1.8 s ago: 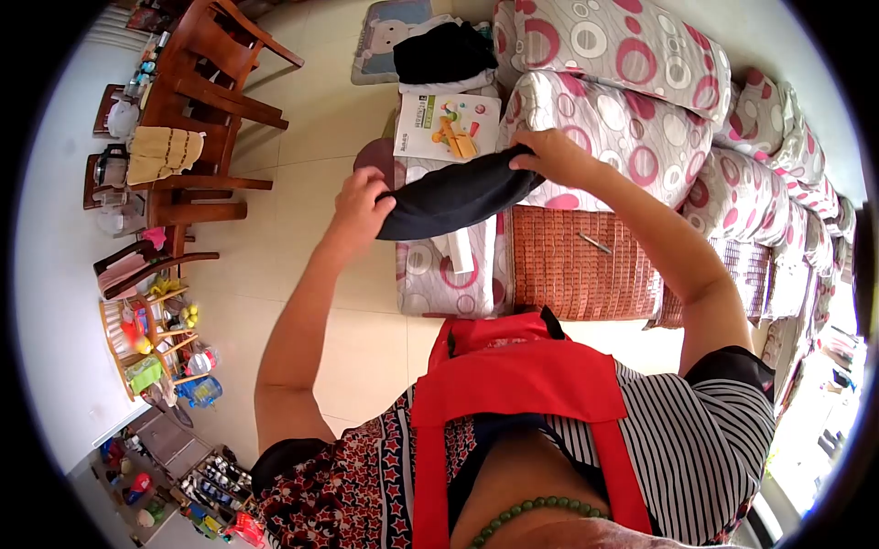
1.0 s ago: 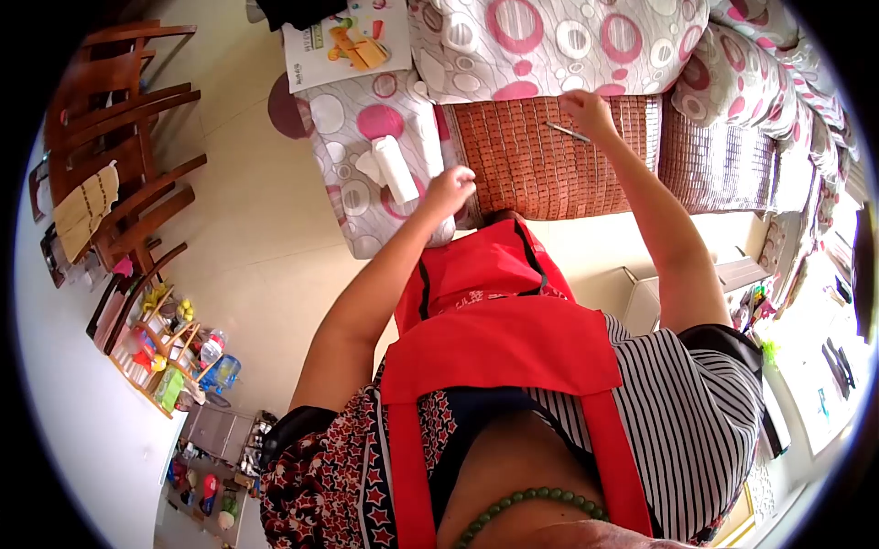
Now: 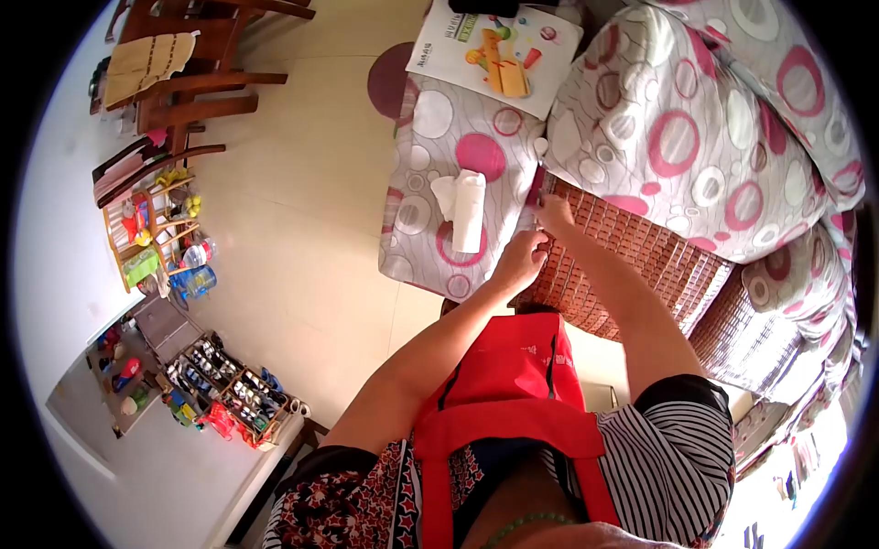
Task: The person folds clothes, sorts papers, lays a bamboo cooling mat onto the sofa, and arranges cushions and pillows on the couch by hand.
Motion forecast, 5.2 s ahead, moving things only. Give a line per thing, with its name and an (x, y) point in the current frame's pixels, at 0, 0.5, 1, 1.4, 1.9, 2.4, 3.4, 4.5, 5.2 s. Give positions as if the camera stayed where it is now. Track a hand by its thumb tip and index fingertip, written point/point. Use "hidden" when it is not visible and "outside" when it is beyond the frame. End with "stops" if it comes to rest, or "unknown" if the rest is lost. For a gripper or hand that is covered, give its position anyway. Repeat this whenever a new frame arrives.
small white and green box: (540, 147) (538, 164) (535, 181) (528, 211) (528, 211) hidden hidden (536, 213) (536, 213)
grey cushion with pink circles: (676, 137) (676, 137) (676, 137) (676, 137) (676, 137) (686, 140) (689, 207) (663, 333) (735, 378)
left hand: (542, 252)/(542, 238) (542, 153)/(548, 136) (542, 207)/(540, 200) (529, 233)/(526, 229) (527, 251)/(532, 227) (561, 194)/(558, 164) (602, 296)/(620, 265) (509, 408)/(526, 409) (675, 454)/(697, 455)
right hand: (534, 204)/(541, 197) (516, 191)/(526, 190) (532, 213)/(537, 209) (528, 211)/(536, 205) (536, 193)/(546, 194) (587, 197)/(589, 196) (754, 275)/(742, 268) (698, 427)/(699, 419) (772, 434)/(768, 434)

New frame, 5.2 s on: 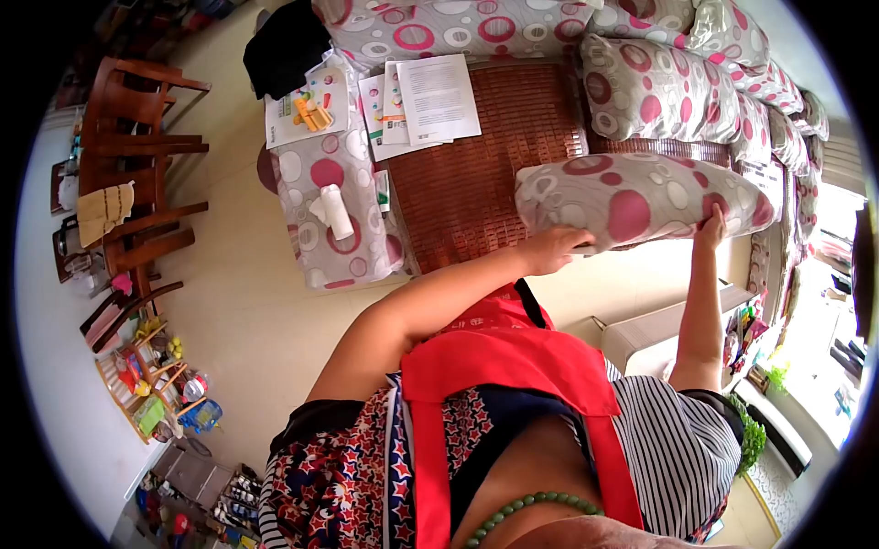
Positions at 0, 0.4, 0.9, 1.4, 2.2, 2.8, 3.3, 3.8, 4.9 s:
grey cushion with pink circles: (643, 199) (663, 154) (654, 156) stops
stack of papers: (422, 103) (422, 103) (422, 103) (419, 107) (401, 123) (408, 138) (318, 119) (310, 119) (310, 119)
bamboo cooling mat: (481, 162) (481, 162) (481, 162) (481, 162) (481, 162) (481, 162) (481, 162) (454, 96) (487, 102)
left hand: (574, 259)/(593, 241) (626, 218)/(638, 189) (467, 205)/(458, 193) (390, 127)/(372, 124) (387, 143)/(382, 146) (391, 151)/(390, 146) (273, 139)/(266, 132) (396, 90)/(393, 80) (419, 88)/(419, 59)
right hand: (715, 201)/(711, 205) (695, 134)/(699, 143) (551, 121)/(556, 104) (453, 112)/(474, 100) (425, 139)/(445, 116) (426, 149)/(426, 153) (331, 129)/(331, 126) (465, 76)/(463, 67) (478, 69)/(479, 50)

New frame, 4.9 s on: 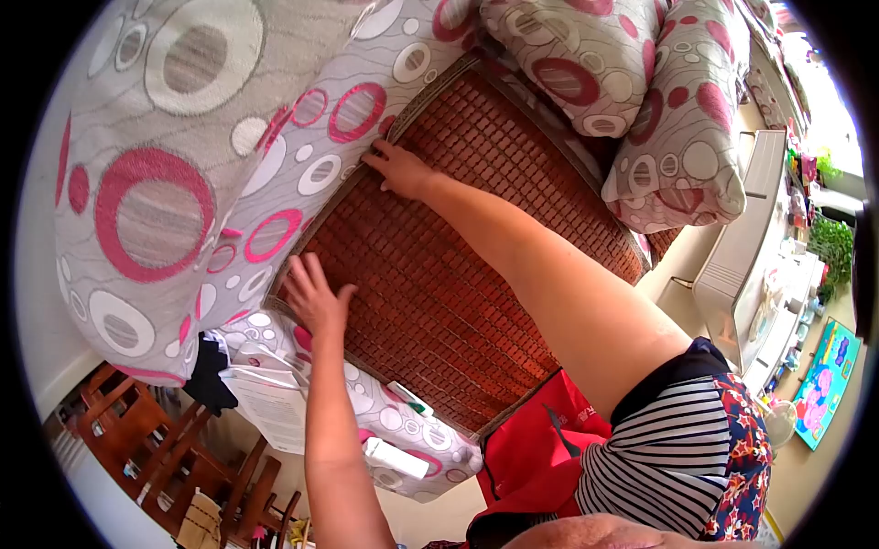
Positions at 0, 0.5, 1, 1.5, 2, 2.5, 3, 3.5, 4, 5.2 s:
grey cushion with pink circles: (683, 124) (683, 124) (683, 124) (697, 109) (668, 192) (494, 233) (415, 200) (387, 193) (380, 163) (380, 167)
bamboo cooling mat: (446, 254) (445, 260) (479, 300) stops
left hand: (345, 288)/(307, 258) (371, 292)/(321, 255) (495, 253)/(480, 212) (724, 171)/(717, 137) (756, 386)/(772, 375) (291, 471)/(280, 463) (237, 427)/(217, 421) (289, 416)/(282, 415) (269, 318)/(265, 325) (559, 322)/(555, 276)
right hand: (386, 186)/(363, 159) (408, 206)/(396, 165) (548, 206)/(544, 183) (735, 185)/(723, 176) (712, 214)/(678, 213) (615, 243)/(575, 248) (561, 179)/(520, 193) (556, 143)/(560, 164) (503, 99)/(509, 117) (588, 276)/(578, 236)

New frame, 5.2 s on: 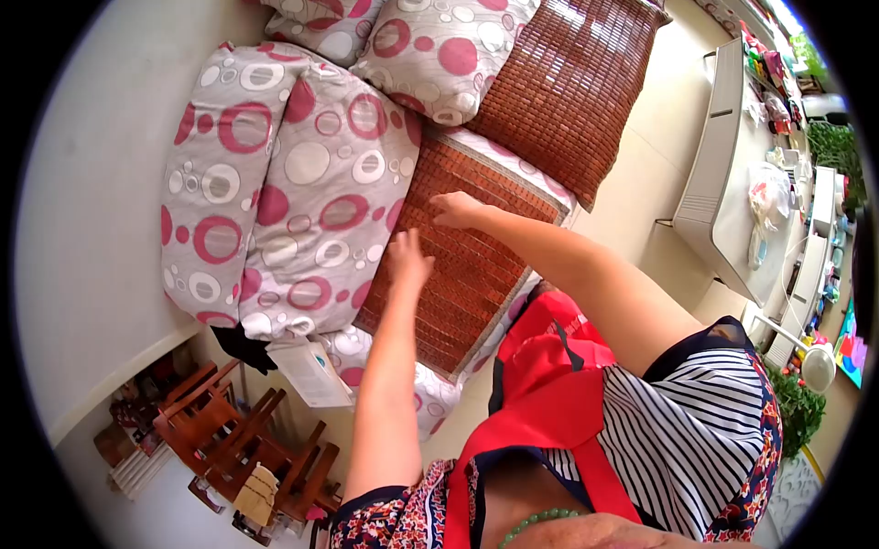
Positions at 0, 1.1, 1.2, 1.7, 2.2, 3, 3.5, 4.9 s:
long grey cushion with pink circles: (442, 52) (470, 3) (465, 8) (518, 23) (471, 155) (327, 237) (287, 291) (289, 280)
left hand: (430, 259)/(414, 229) (443, 83)/(423, 91) (437, 104)/(423, 104) (552, 129)/(546, 121) (456, 386)/(446, 370) (461, 425)/(458, 421) (440, 344)/(451, 344) (483, 58)/(451, 46)
right hand: (435, 224)/(430, 201) (567, 77)/(562, 79) (570, 76)/(564, 79) (597, 41)/(583, 67) (548, 90)/(548, 112) (422, 317)/(373, 268) (312, 243)/(309, 219) outside

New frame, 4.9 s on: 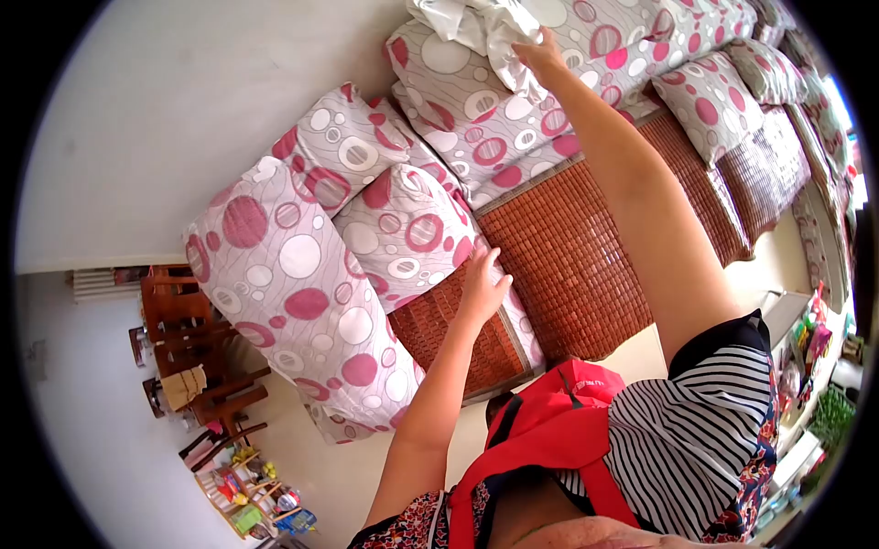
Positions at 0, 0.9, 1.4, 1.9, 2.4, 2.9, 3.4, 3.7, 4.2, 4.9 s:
white T-shirt: (488, 30) (468, 345) (471, 373) (494, 384) (546, 344) (584, 422) (530, 392) (492, 418) (526, 409) (476, 373)
left hand: (508, 276)/(495, 248) (450, 333)/(471, 320) (463, 455)/(465, 437) (373, 441)/(383, 424) (433, 447)/(438, 433) (542, 481)/(552, 442) (503, 456)/(520, 442) (459, 418)/(472, 412) (513, 514)/(534, 507) (353, 369)/(370, 359)
right hand: (513, 42)/(536, 32) (516, 453)/(499, 440) (508, 407)/(500, 394) (676, 328)/(670, 302) (697, 327)/(675, 312) (570, 460)/(546, 454) (599, 385)/(592, 358) (490, 451)/(492, 421) (494, 429)/(481, 415) (556, 409)/(539, 399)

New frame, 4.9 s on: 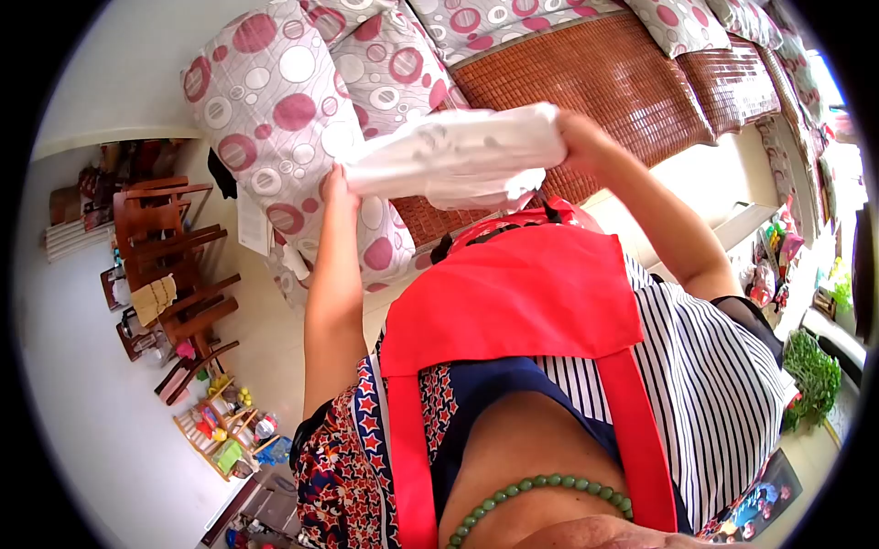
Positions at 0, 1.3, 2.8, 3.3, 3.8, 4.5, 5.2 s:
white T-shirt: (456, 155) (528, 67) (408, 147) (418, 148) (416, 114) (429, 113) (450, 137)
left hand: (334, 160)/(351, 155) (407, 224)/(402, 225) (318, 137)/(370, 101) (338, 136)/(399, 107) (299, 149)/(332, 127) (427, 111)/(419, 96) (417, 86)/(439, 96)
right hand: (538, 116)/(521, 114) outside (453, 203)/(448, 209) (412, 170)/(399, 171) (532, 10)/(521, 9) (455, 19)/(433, 12) (472, 109)/(458, 117)

